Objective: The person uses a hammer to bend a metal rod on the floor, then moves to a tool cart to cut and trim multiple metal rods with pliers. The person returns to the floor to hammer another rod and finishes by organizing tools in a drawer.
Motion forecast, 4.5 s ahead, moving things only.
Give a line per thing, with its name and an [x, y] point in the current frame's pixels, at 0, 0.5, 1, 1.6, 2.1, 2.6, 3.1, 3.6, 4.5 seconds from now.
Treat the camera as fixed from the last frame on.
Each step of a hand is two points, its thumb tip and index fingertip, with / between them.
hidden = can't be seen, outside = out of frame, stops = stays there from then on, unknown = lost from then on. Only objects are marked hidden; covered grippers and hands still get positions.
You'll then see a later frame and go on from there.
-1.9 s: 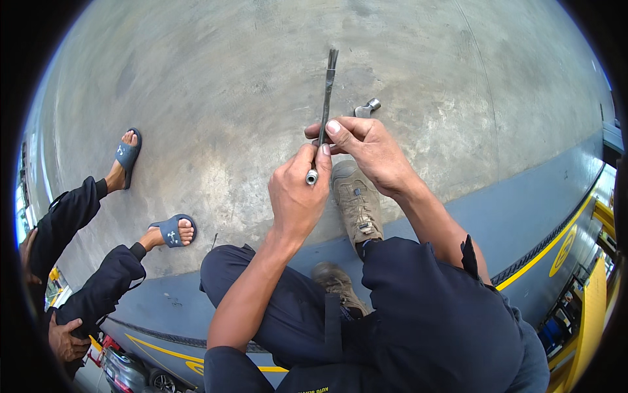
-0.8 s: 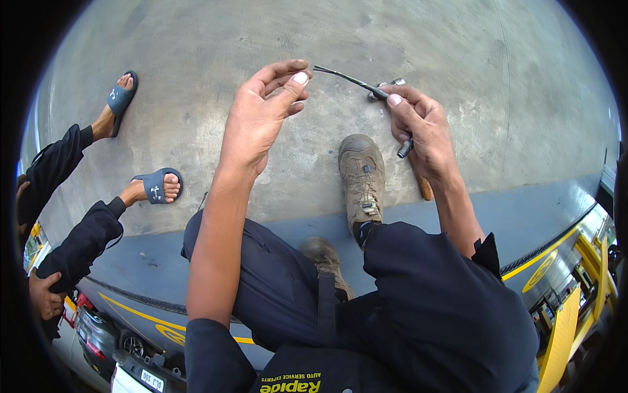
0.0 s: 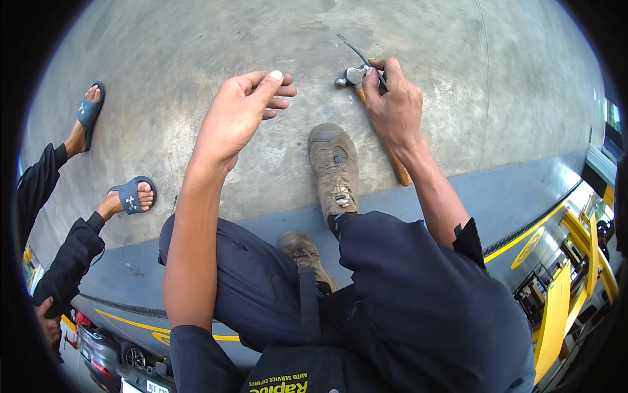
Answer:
bent dark metal rod with fitting: [369, 65] [264, 78] outside outside outside outside outside outside outside
wooden-handled ball-peen hammer: [376, 122] [368, 100] [424, 288] hidden hidden outside outside outside outside
left hand: [282, 71]/[288, 81] [261, 28]/[274, 38] outside outside outside outside outside outside outside
right hand: [368, 76]/[373, 72] [359, 117]/[376, 98] [419, 287]/[429, 284] [399, 370]/[383, 360] outside outside outside outside outside

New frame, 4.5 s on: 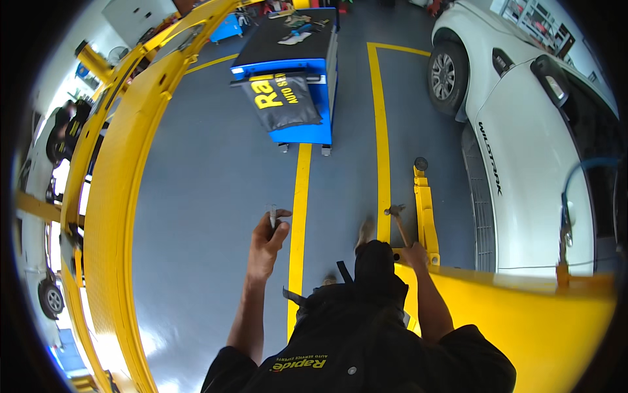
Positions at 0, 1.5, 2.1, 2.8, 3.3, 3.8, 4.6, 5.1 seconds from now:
bent dark metal rod with fitting: [274, 224] [365, 106] [405, 110] [397, 112] [372, 99] [346, 95] [390, 95] [394, 94]
wooden-handled ball-peen hammer: [403, 234] [386, 61] [359, 77] [345, 51] [345, 51] [345, 51] hidden hidden
blue drawer of screwdrivers and locking pliers: hidden [346, 66] [363, 75] [361, 76] [350, 62] [346, 57] hidden hidden
blue drawer of pliers and hex keys: hidden [329, 64] [329, 64] [329, 64] [329, 64] [329, 69] [354, 74] [355, 75]
blue-and-black diagonal cutting pliers: [306, 29] [306, 29] [306, 29] [306, 29] [318, 11] [367, 36] [356, 72] [353, 76]
left hand: [283, 225]/[290, 222] [352, 105]/[355, 108] [394, 111]/[399, 111] [390, 111]/[393, 110] [359, 96]/[364, 97] [329, 96]/[328, 94] [378, 92]/[383, 97] [382, 92]/[388, 94]
right hand: [405, 248]/[411, 248] [391, 61]/[387, 60] [359, 79]/[351, 76] [339, 49]/[336, 48] [318, 18]/[317, 17] [372, 44]/[370, 40] [359, 78]/[360, 73] [357, 85]/[360, 83]

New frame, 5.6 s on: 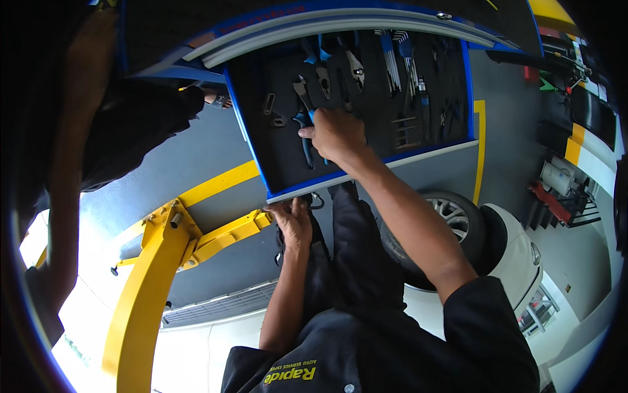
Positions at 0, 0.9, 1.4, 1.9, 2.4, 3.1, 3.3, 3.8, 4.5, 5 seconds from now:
bent dark metal rod with fitting: [294, 206] [310, 201] [318, 207] hidden hidden [306, 201] [304, 203] [308, 204] [308, 212] [314, 186]
blue-and-black needle-nose pliers: [347, 103] [347, 103] [347, 103] [357, 115] [400, 165] [351, 112] [351, 113] [351, 119] stops
slip-joint pliers with gray-blue handles: [353, 61] [353, 61] [353, 61] [353, 61] [353, 61] [353, 61] [353, 61] [348, 48] [377, 68] [433, 168]
left hand: [277, 202]/[288, 192] [297, 199]/[294, 182] [293, 212]/[297, 192] [283, 206]/[283, 177] [277, 197]/[277, 177] [290, 193]/[295, 186] [295, 192]/[299, 190] [298, 200]/[304, 189] [305, 200]/[312, 204] [289, 167]/[304, 172]
right hand: [301, 131]/[323, 131] [335, 57]/[358, 45] [344, 107]/[367, 104] [341, 131]/[354, 134] [366, 161]/[375, 157] [341, 125]/[352, 128] [345, 124]/[363, 130] [327, 52]/[354, 50] [349, 46]/[364, 66] [417, 162]/[414, 155]

